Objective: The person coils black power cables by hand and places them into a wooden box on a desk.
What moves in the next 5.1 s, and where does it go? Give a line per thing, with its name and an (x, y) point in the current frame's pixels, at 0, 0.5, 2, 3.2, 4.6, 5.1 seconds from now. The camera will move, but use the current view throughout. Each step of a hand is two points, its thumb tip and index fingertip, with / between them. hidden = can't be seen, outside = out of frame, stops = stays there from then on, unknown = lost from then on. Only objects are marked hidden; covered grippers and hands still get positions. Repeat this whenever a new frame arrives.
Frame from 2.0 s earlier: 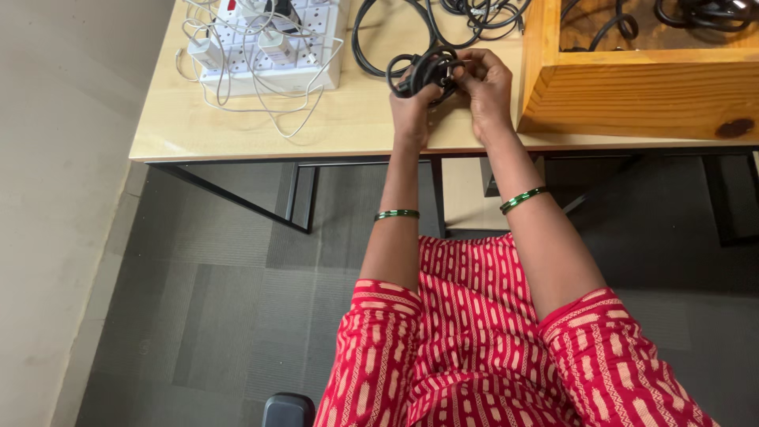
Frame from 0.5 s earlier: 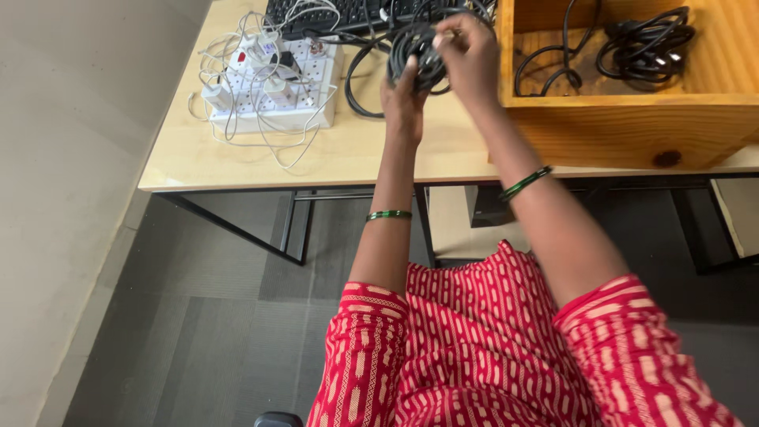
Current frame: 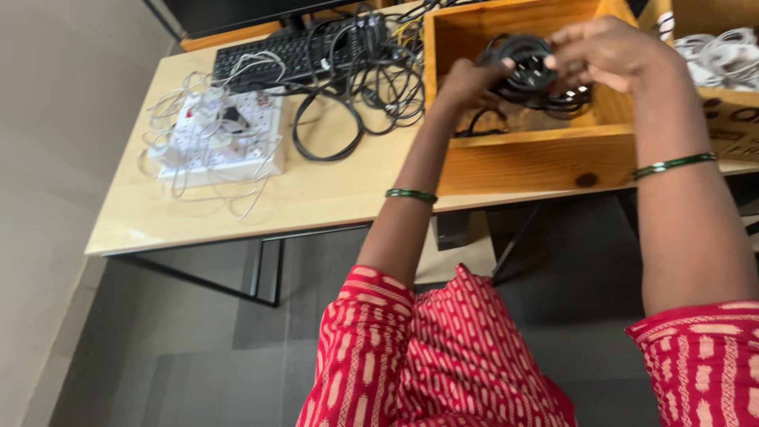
coiled black power cable: (523, 66) (557, 124) (541, 118) stops
black power cable with white tag: (385, 93) (385, 93) (385, 93) (355, 131) (381, 130) (370, 127)
left hand: (509, 66)/(499, 83) (525, 137)/(514, 137) (343, 155)/(336, 141) (336, 150)/(340, 135) (340, 171)/(339, 173) (324, 152)/(351, 150)
right hand: (552, 64)/(548, 44) (579, 106)/(564, 111) (367, 162)/(366, 148) (361, 174)/(360, 160) (369, 154)/(363, 144) (363, 164)/(352, 138)

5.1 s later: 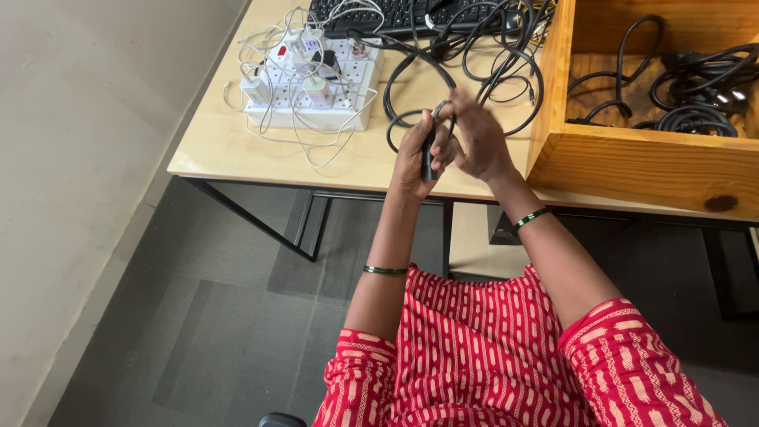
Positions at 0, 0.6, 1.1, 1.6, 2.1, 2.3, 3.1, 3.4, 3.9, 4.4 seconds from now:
black power cable with white tag: (486, 95) (479, 81) (497, 103) (496, 107) (489, 120) (488, 114) (488, 105) (475, 115) (472, 128) (470, 133)
left hand: (423, 113)/(451, 118) (400, 59)/(402, 47) (432, 75)/(451, 68) (431, 81)/(443, 77) (452, 120)/(444, 123) (456, 135)/(444, 141) (452, 141)/(456, 146) (434, 172)/(456, 164) (382, 95)/(391, 87) (433, 110)/(418, 116)
right hand: (453, 136)/(450, 105) (483, 112)/(475, 93) (447, 134)/(467, 103) (462, 149)/(480, 110) (473, 159)/(476, 132) (480, 142)/(480, 118) (468, 116)/(470, 121) (484, 110)/(477, 113) (451, 148)/(465, 148) (453, 145)/(467, 144)

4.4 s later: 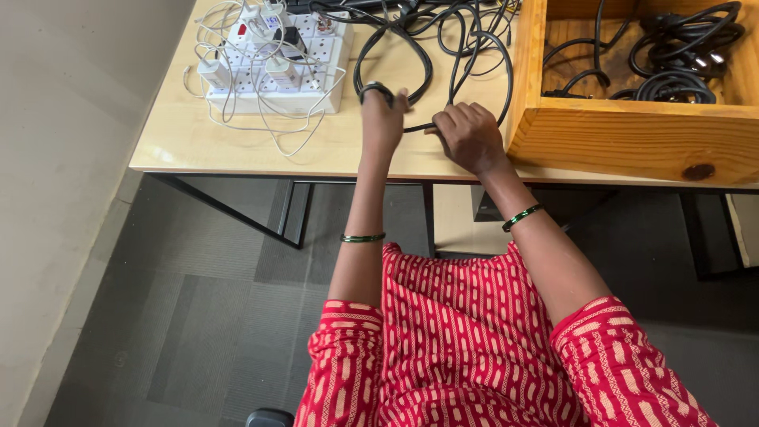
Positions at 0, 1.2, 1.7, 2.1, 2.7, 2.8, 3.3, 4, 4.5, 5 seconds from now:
black power cable with white tag: (445, 113) (430, 120) (432, 114) (435, 118) (440, 84) (439, 81) (432, 109) (439, 132) (452, 120) (452, 116)
left hand: (406, 90)/(391, 97) (353, 162)/(370, 131) (409, 99)/(378, 81) (422, 101)/(406, 112) (359, 105)/(392, 101) (353, 106)/(375, 93) (369, 116)/(377, 91) (380, 105)/(385, 106) (401, 126)/(404, 105) (417, 124)/(422, 114)
right hand: (427, 126)/(442, 125) (444, 106)/(455, 105) (433, 119)/(441, 117) (433, 126)/(440, 122) (475, 96)/(467, 74) (491, 97)/(478, 61) (450, 99)/(446, 84) (432, 130)/(434, 131) (464, 119)/(468, 100) (450, 149)/(452, 127)

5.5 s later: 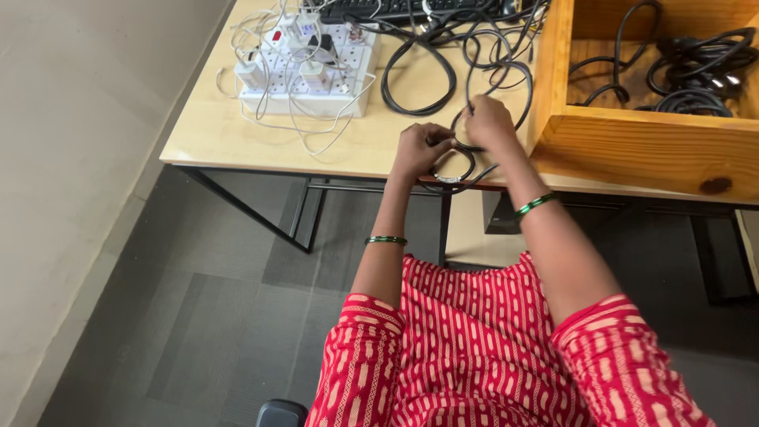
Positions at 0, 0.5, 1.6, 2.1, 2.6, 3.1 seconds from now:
black power cable with white tag: (470, 125) (496, 111) (483, 86) (475, 101) (462, 55) (487, 80)
left hand: (454, 144)/(450, 136) (448, 139)/(449, 128) (478, 116)/(484, 109) (466, 118)/(477, 106) (365, 69)/(378, 45) (463, 92)/(507, 126)
right hand: (471, 121)/(474, 116) (498, 3)/(498, 10) (512, 25)/(498, 9) (467, 76)/(479, 10) (502, 76)/(488, 28) (488, 40)/(485, 37)

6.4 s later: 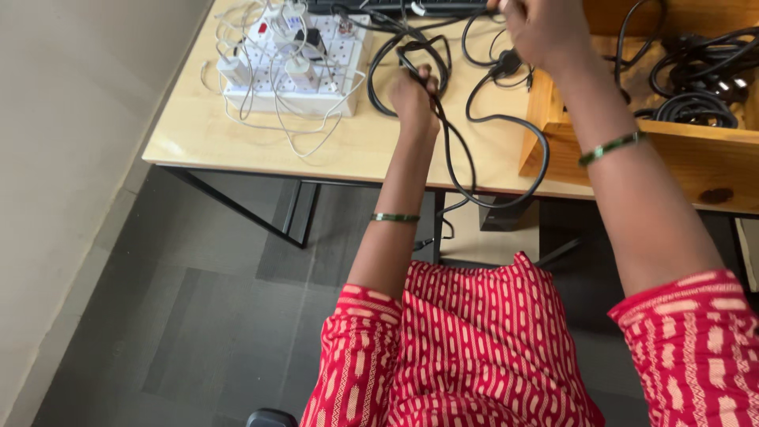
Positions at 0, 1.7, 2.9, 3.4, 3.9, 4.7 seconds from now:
black power cable with white tag: (468, 148) (449, 122) (440, 95) (419, 88) (428, 87) (454, 91)
left hand: (406, 69)/(419, 73) (420, 144)/(429, 144) (394, 126)/(410, 124) (316, 158)/(330, 151) (338, 52)/(359, 42) (406, 96)/(446, 91)
right hand: (504, 5)/(507, 11) (488, 30)/(471, 30) (471, 67)/(477, 59) unknown

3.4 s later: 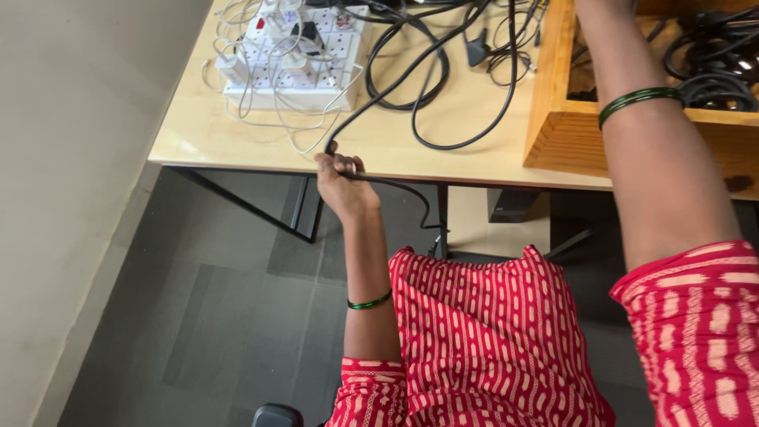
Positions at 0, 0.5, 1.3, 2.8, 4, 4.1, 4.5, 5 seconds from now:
black power cable with white tag: (421, 77) (429, 76) (455, 80) (425, 27) (442, 55) (442, 57) (444, 64) (427, 73)
left hand: (318, 153)/(332, 145) (334, 44)/(356, 32) (404, 88)/(447, 81) (466, 79)/(474, 65) (433, 63)/(426, 73) (435, 72)/(425, 81) (453, 89)/(468, 106) (411, 99)/(438, 86)

